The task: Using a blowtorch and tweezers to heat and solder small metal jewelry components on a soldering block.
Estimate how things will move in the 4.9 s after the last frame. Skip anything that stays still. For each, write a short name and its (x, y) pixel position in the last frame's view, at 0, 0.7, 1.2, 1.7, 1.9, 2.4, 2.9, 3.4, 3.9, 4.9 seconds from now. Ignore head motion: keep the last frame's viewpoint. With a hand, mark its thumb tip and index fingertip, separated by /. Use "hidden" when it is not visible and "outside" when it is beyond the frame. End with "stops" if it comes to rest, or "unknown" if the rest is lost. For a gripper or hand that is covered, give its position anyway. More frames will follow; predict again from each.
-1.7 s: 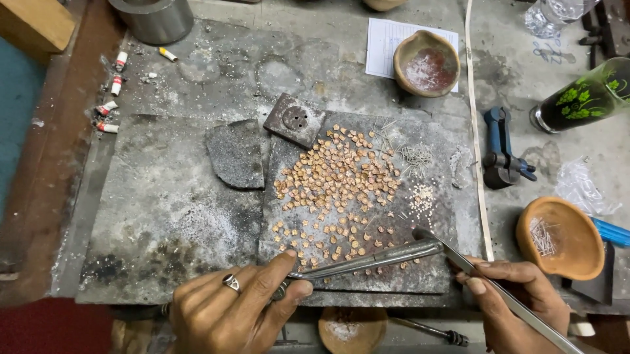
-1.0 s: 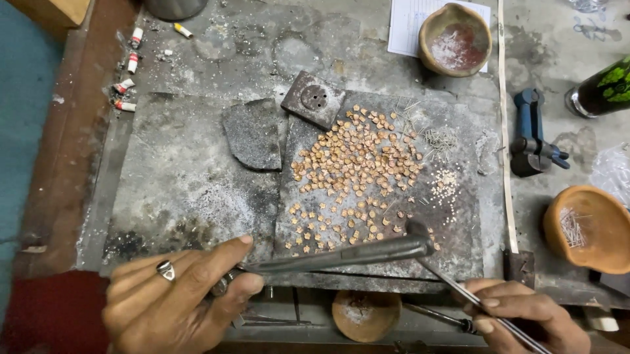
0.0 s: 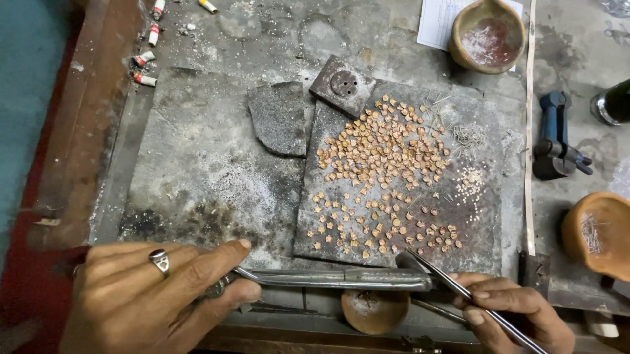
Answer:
metal blowtorch: (300, 279) (299, 276) (302, 276) (304, 277) (303, 274) (302, 274) (293, 257) (270, 235) (332, 247) (394, 243)
long steel tweezers: (477, 303) (476, 303) (476, 305) (475, 304) (474, 304) (473, 303) (477, 306) (478, 304) (553, 273) (557, 289)
left hand: (259, 285)/(244, 252) (261, 282)/(244, 251) (265, 283)/(248, 246) (267, 282)/(249, 247) (267, 280)/(250, 246) (267, 281)/(251, 246) (248, 268)/(234, 229) (209, 250)/(198, 212) (281, 259)/(265, 222) (359, 257)/(340, 227)
right hand: (472, 317)/(478, 301) (459, 309)/(467, 293) (459, 309)/(468, 295) (458, 309)/(468, 295) (457, 307)/(466, 294) (457, 309)/(466, 293) (458, 308)/(465, 293) (463, 317)/(478, 293) (519, 258)/(527, 254) (527, 266)/(539, 259)

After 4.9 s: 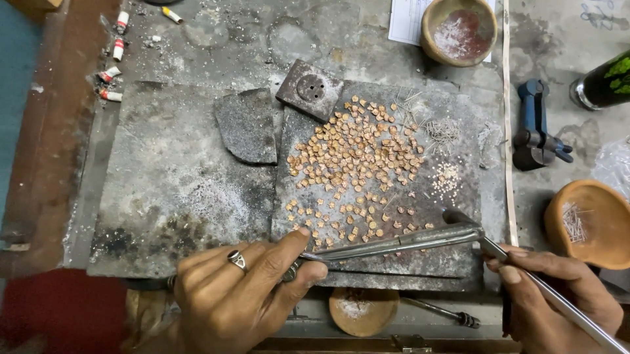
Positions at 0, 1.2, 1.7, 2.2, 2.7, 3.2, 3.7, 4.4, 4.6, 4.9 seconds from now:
metal blowtorch: (359, 250) (360, 245) (360, 246) (264, 263) (280, 273) (281, 270) (279, 269) (279, 270) (279, 269) (261, 247)
long steel tweezers: (537, 283) (530, 276) (530, 274) (473, 292) (470, 292) stops
left hand: (324, 266)/(305, 236) (327, 262)/(311, 234) (327, 265)/(310, 233) (225, 274)/(209, 244) (245, 281)/(226, 251) (249, 282)/(228, 252) (249, 282)/(228, 252) (247, 284)/(228, 249) (246, 283)/(227, 247) (208, 265)/(193, 228)
right hand: (506, 261)/(518, 254) (500, 260)/(514, 253) (502, 259)/(515, 254) (463, 292)/(470, 288) (456, 289)/(463, 282) (451, 293)/(457, 280) (450, 291)/(457, 279) (446, 291)/(455, 279) (446, 290)/(454, 277) (443, 289)/(450, 275)

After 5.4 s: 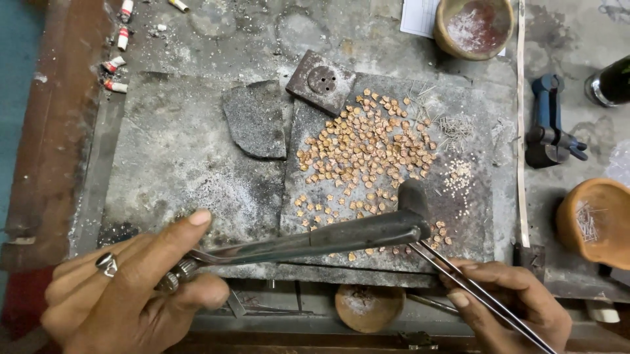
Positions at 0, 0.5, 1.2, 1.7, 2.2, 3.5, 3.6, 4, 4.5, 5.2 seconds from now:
metal blowtorch: (271, 250) (273, 233) (309, 246) (320, 245) (326, 247) (372, 249) (374, 247) (377, 243) (376, 243) (259, 243)
long steel tweezers: (479, 294) (553, 252) (546, 255) (552, 260) (534, 285) (538, 284) (538, 284) (537, 282) (537, 282) (481, 287)
left hand: (226, 286)/(194, 215) (211, 258)/(190, 222) (249, 272)/(235, 231) (257, 273)/(246, 233) (264, 274)/(253, 233) (322, 272)/(312, 237) (327, 271)/(314, 233) (332, 269)/(318, 230) (330, 270)/(319, 230) (191, 271)/(186, 230)
right hand: (453, 294)/(468, 276) (530, 242)/(544, 240) (516, 243)/(527, 244) (523, 245)/(536, 246) (513, 271)/(521, 272) (515, 268)/(529, 269) (512, 265)/(526, 267) (513, 269)/(526, 271) (514, 268)/(525, 270) (477, 298)/(481, 288)

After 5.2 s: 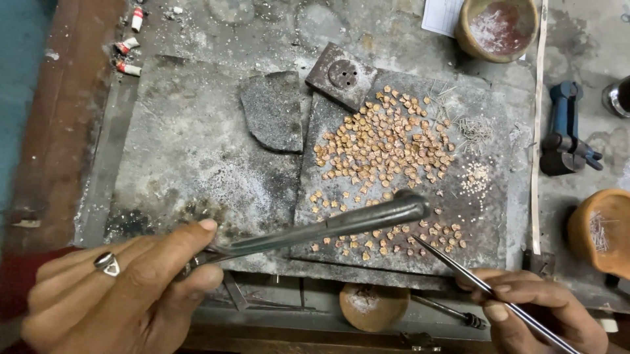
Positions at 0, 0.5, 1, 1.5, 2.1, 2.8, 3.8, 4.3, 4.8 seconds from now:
metal blowtorch: (281, 240) (297, 271) (292, 267) (302, 270) (303, 269) (302, 268) (267, 241) (290, 247) (364, 251)
long steel tweezers: (494, 294) (488, 301) (483, 299) (485, 297) (485, 298) (485, 298) (489, 297) (557, 252) (569, 261)
left hand: (213, 266)/(206, 223) (238, 294)/(231, 252) (234, 292)/(227, 247) (248, 290)/(239, 252) (245, 288)/(241, 250) (246, 290)/(244, 251) (183, 274)/(182, 219) (212, 278)/(207, 223) (295, 279)/(290, 233)
right hand: (490, 304)/(494, 295) (478, 306)/(483, 296) (471, 306)/(476, 296) (472, 302)/(479, 294) (471, 301)/(477, 290) (470, 300)/(475, 290) (478, 307)/(492, 287) (552, 260)/(566, 248) (540, 257)/(546, 251)

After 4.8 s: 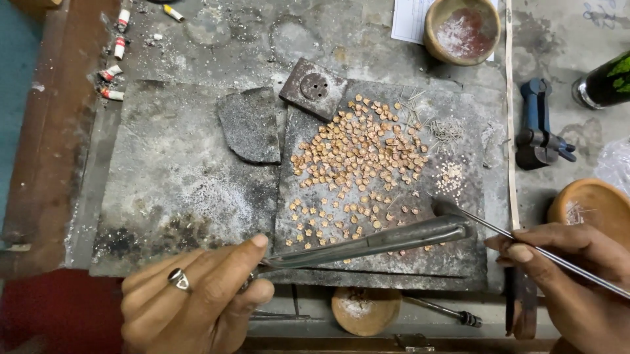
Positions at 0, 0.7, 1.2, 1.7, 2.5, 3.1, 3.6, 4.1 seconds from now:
metal blowtorch: (330, 254) (362, 256) (363, 254) (362, 252) (259, 242) (264, 267) (274, 266) (276, 265)
long steel tweezers: (539, 250) (530, 290) (525, 287) (525, 285) (474, 291) (459, 288) stops
left hand: (262, 284)/(259, 242) (309, 283)/(302, 248) (312, 280)/(307, 245) (315, 278)/(309, 243) (194, 275)/(190, 233) (206, 297)/(207, 255) (215, 297)/(213, 255) (220, 292)/(217, 252)
right hand: (513, 248)/(518, 242) (515, 285)/(522, 281) (504, 277)/(519, 272) (505, 278)/(518, 275) (475, 304)/(479, 291) (452, 295)/(458, 284) (447, 290)/(452, 281) (446, 289)/(453, 281)

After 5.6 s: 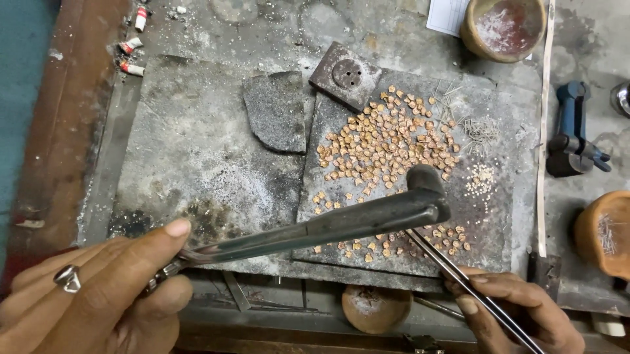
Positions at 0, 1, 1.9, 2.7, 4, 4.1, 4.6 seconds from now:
metal blowtorch: (271, 242) (308, 262) (327, 261) (404, 263) (419, 258) stops
long steel tweezers: (474, 291) (583, 204) (593, 212) (549, 311) (551, 303) stops
left hand: (180, 274)/(171, 214) (232, 285)/(222, 235) (252, 274)/(248, 239) (348, 287)/(345, 244) (368, 283)/(363, 239) stops
right hand: (462, 295)/(474, 284) (575, 211)/(585, 196) (604, 228)/(594, 225) (528, 297)/(538, 292) (534, 291)/(545, 288) stops

